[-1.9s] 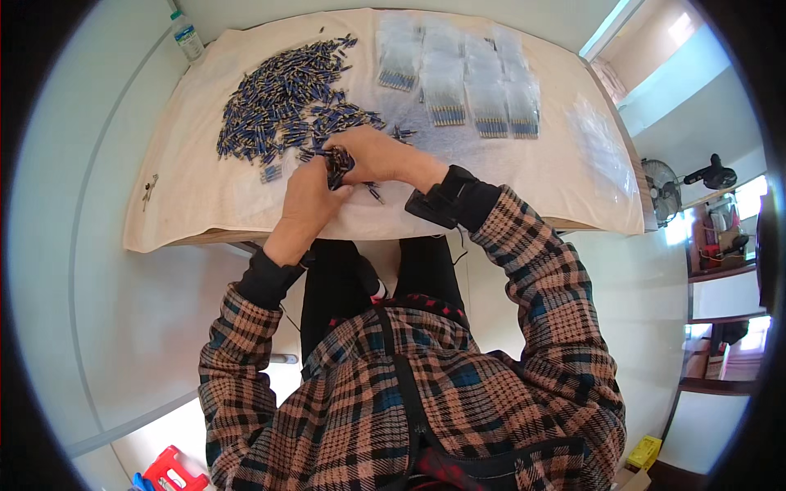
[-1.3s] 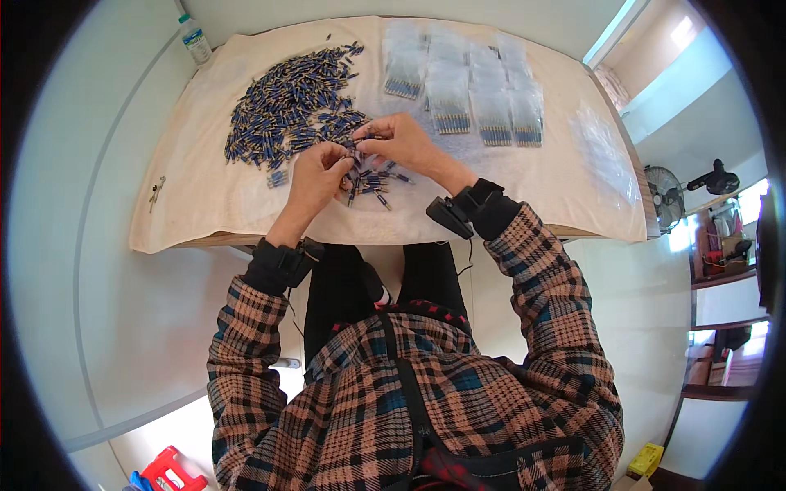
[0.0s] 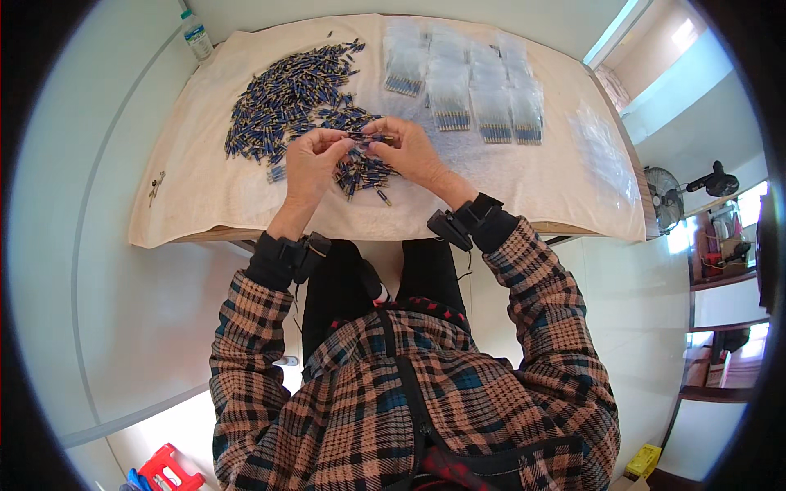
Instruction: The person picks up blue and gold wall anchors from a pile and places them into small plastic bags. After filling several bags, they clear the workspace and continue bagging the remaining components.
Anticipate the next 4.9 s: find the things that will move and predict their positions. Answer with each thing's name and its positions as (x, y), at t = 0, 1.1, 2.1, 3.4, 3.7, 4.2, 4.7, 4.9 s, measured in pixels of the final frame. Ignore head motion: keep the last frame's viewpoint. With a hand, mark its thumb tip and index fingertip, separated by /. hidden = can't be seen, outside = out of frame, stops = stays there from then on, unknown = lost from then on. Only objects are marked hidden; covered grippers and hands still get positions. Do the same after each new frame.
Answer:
blue and gold wall anchor: (364, 137) (337, 194) (323, 206) (295, 177) hidden hidden hidden hidden
left hand: (348, 142)/(346, 136) (336, 195)/(340, 188) (307, 211)/(301, 205) (279, 176)/(280, 174) (272, 183)/(273, 168) (273, 185)/(273, 168) (328, 188)/(322, 166) (342, 186)/(333, 160)
right hand: (372, 147)/(365, 135) (346, 206)/(344, 197) (334, 204)/(330, 199) (300, 182)/(301, 173) (300, 181)/(300, 175) (292, 182)/(299, 176) (394, 168)/(395, 146) (376, 182)/(374, 154)

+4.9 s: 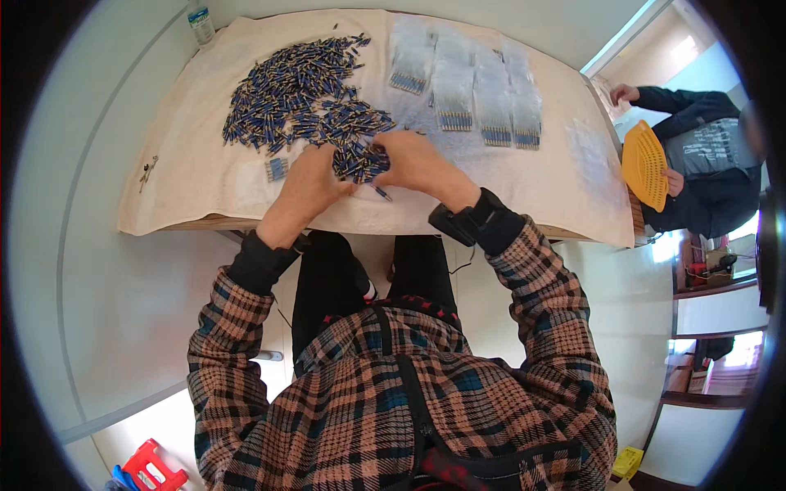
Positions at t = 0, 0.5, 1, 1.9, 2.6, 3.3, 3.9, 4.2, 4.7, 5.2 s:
small clear plastic bag of anchors: (276, 169) (276, 169) (276, 169) (276, 169) (276, 169) (276, 169) (294, 171) (293, 170) (278, 178) (277, 173)
handful of blue and gold anchors: (359, 162) (332, 149) (357, 140) (366, 160) stops
blue and gold wall anchor: hidden hidden hidden (368, 125) (352, 138) (312, 170) (302, 186) hidden hidden hidden
left hand: (342, 178)/(335, 152) (342, 166)/(325, 140) (349, 134)/(348, 122) (345, 146)/(354, 135) (342, 141)/(341, 139) (296, 174)/(278, 173) (290, 172)/(282, 178) (291, 177)/(287, 180) (273, 189)/(269, 173) (275, 190)/(274, 172)
right hand: (378, 176)/(377, 148) (336, 161)/(334, 141) (367, 131)/(358, 124) (375, 127)/(372, 135) (364, 139)/(360, 138) (322, 168)/(327, 178) (310, 189)/(315, 189) (303, 182)/(306, 173) (304, 185)/(311, 179) (295, 180)/(301, 176)

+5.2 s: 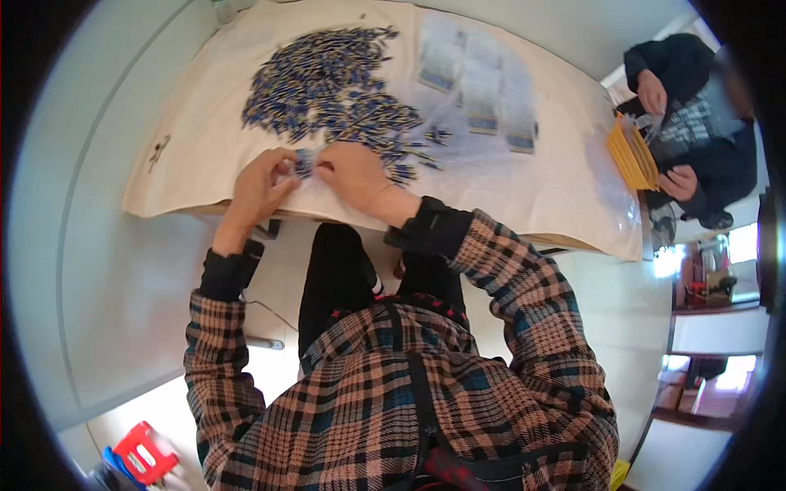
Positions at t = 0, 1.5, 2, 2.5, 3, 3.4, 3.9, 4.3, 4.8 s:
handful of blue and gold anchors: (399, 157) (394, 136) (406, 130) (403, 154) (394, 154) stops
blue and gold wall anchor: hidden hidden hidden hidden hidden hidden (366, 151) (342, 194) (343, 180)
left hand: (295, 179)/(295, 161) (377, 148)/(376, 125) (393, 134)/(390, 124) (383, 128)/(386, 121) (399, 131)/(399, 129) (378, 141)/(376, 148) (363, 148)/(364, 153) (335, 190)/(338, 191) (297, 185)/(297, 184)
right hand: (317, 170)/(322, 167) (392, 141)/(388, 128) (409, 127)/(399, 121) (414, 124)/(404, 127) (413, 127)/(404, 127) (417, 119)/(420, 117) (375, 150)/(374, 151) (353, 198)/(350, 194) (354, 184)/(352, 184)

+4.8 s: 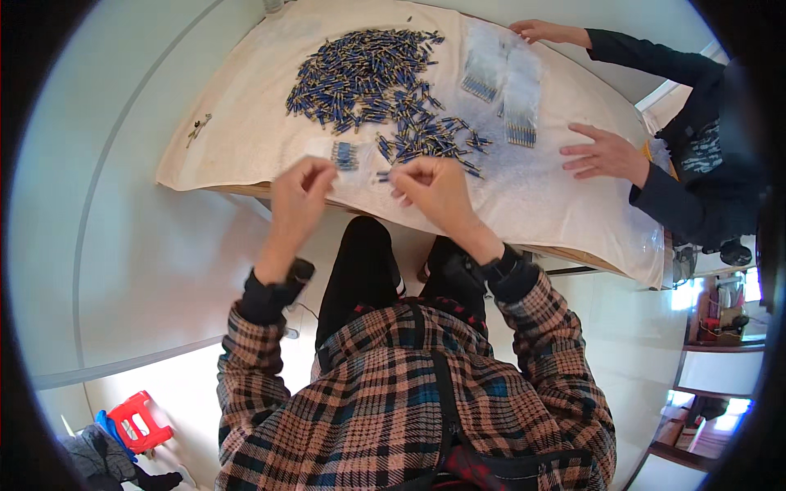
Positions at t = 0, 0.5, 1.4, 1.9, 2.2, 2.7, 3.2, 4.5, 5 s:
handful of blue and gold anchors: (427, 142) (427, 142) (427, 142) (426, 151) (438, 156) (438, 152) (449, 149) (419, 139) (419, 139)
blue and gold wall anchor: (383, 176) (363, 170) hidden hidden hidden hidden hidden hidden hidden
blue and gold wall anchor: hidden hidden hidden hidden hidden hidden hidden (456, 144) (407, 157)
left hand: (337, 175)/(336, 174) (335, 173)/(330, 166) (331, 177)/(334, 167) (378, 173)/(380, 156) (431, 174)/(422, 152) (438, 154)/(431, 136) (450, 145)/(445, 141) (441, 155)/(441, 156) (401, 178)/(403, 187)
right hand: (393, 180)/(391, 180) (375, 168)/(374, 170) (354, 177)/(359, 174) (453, 158)/(453, 127) (443, 163)/(433, 133) (446, 145)/(444, 138) (461, 139)/(456, 134) (455, 147)/(440, 148) (412, 160)/(402, 156)

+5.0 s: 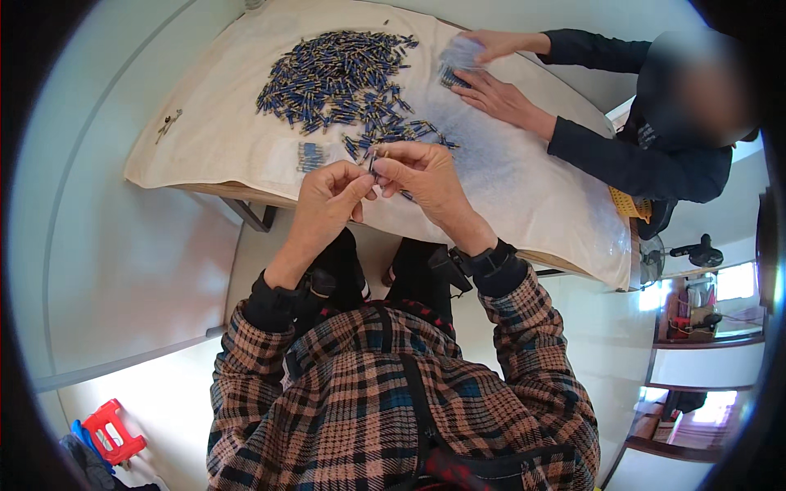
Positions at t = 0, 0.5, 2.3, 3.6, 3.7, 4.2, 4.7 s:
blue and gold wall anchor: (376, 157) (357, 173) hidden hidden hidden hidden hidden
blue and gold wall anchor: (370, 166) (289, 136) (299, 150) (363, 197) (362, 201) (364, 213) (364, 216)
left hand: (369, 179)/(371, 187) (286, 146)/(289, 150) (298, 161)/(300, 167) (288, 185)/(287, 173) (295, 187)/(294, 172) (303, 196)/(294, 173) (303, 202)/(295, 177)
right hand: (381, 160)/(371, 157) (368, 170)/(365, 162) (330, 190)/(333, 180) (369, 186)/(358, 197) (369, 187)/(359, 198) (370, 200)/(361, 207) (371, 207)/(362, 211)

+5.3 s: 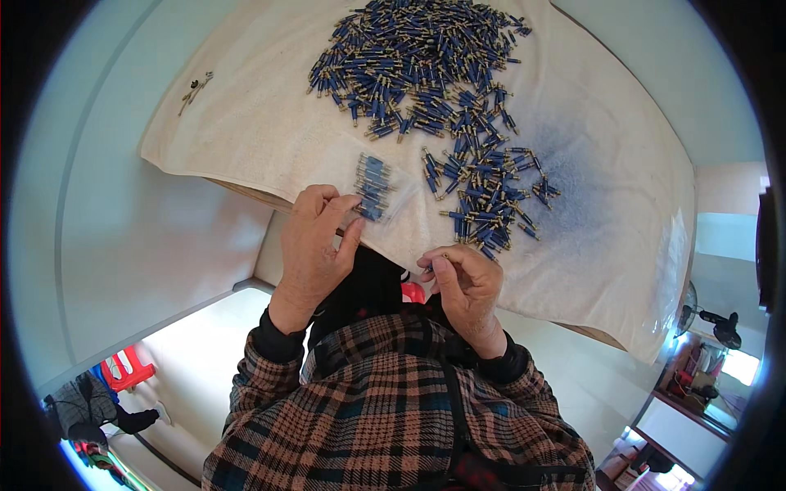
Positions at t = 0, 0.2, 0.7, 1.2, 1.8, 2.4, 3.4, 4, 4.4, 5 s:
small clear plastic bag of anchors: (372, 188) (373, 187) (371, 188) (372, 186) (374, 188) (372, 181) (405, 164) (406, 166) (401, 170) (397, 186)
left hand: (357, 223)/(356, 200) (356, 222)/(356, 200) (355, 220)/(355, 190) (357, 217)/(356, 180) (354, 189)/(361, 161) (359, 152)/(376, 145) (387, 152)/(381, 146) (393, 161)/(410, 133) (389, 162)/(408, 143) (391, 164)/(398, 159)
right hand: (437, 259)/(426, 258) (439, 258)/(427, 257) (435, 257)/(426, 256) (433, 256)/(425, 253) (453, 240)/(468, 212) (394, 206)/(410, 204) (433, 173)/(434, 157) (433, 165)/(441, 156) (433, 170)/(436, 164) (423, 202)/(413, 188)

